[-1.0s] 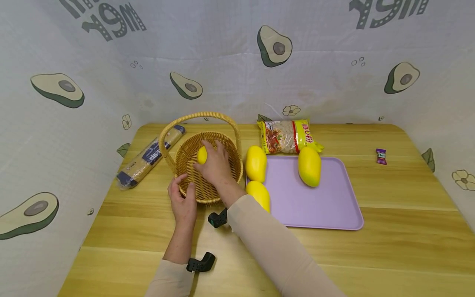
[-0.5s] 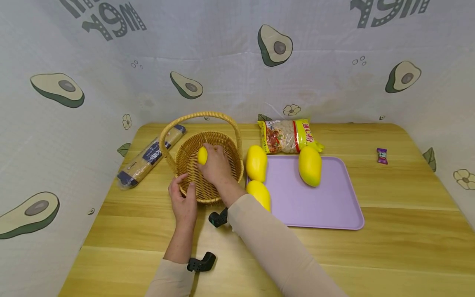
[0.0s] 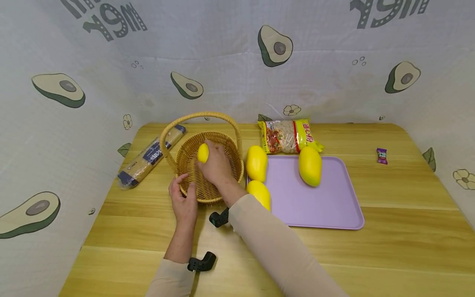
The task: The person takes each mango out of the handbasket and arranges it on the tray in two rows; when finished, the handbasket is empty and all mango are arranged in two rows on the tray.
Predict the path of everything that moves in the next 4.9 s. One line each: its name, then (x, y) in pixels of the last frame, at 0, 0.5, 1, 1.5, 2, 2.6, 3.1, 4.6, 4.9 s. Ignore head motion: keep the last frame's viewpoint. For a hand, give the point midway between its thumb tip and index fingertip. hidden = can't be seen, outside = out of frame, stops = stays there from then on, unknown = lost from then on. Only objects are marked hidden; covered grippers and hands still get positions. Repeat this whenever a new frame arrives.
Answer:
yellow mango: (207, 155) (204, 150) (205, 165) (220, 180) (264, 185) (303, 189) (313, 197) (318, 204) (317, 205)
right hand: (210, 151) (207, 145) (206, 160) (219, 177) (271, 174) (314, 172) (319, 184) (330, 193) (330, 194)

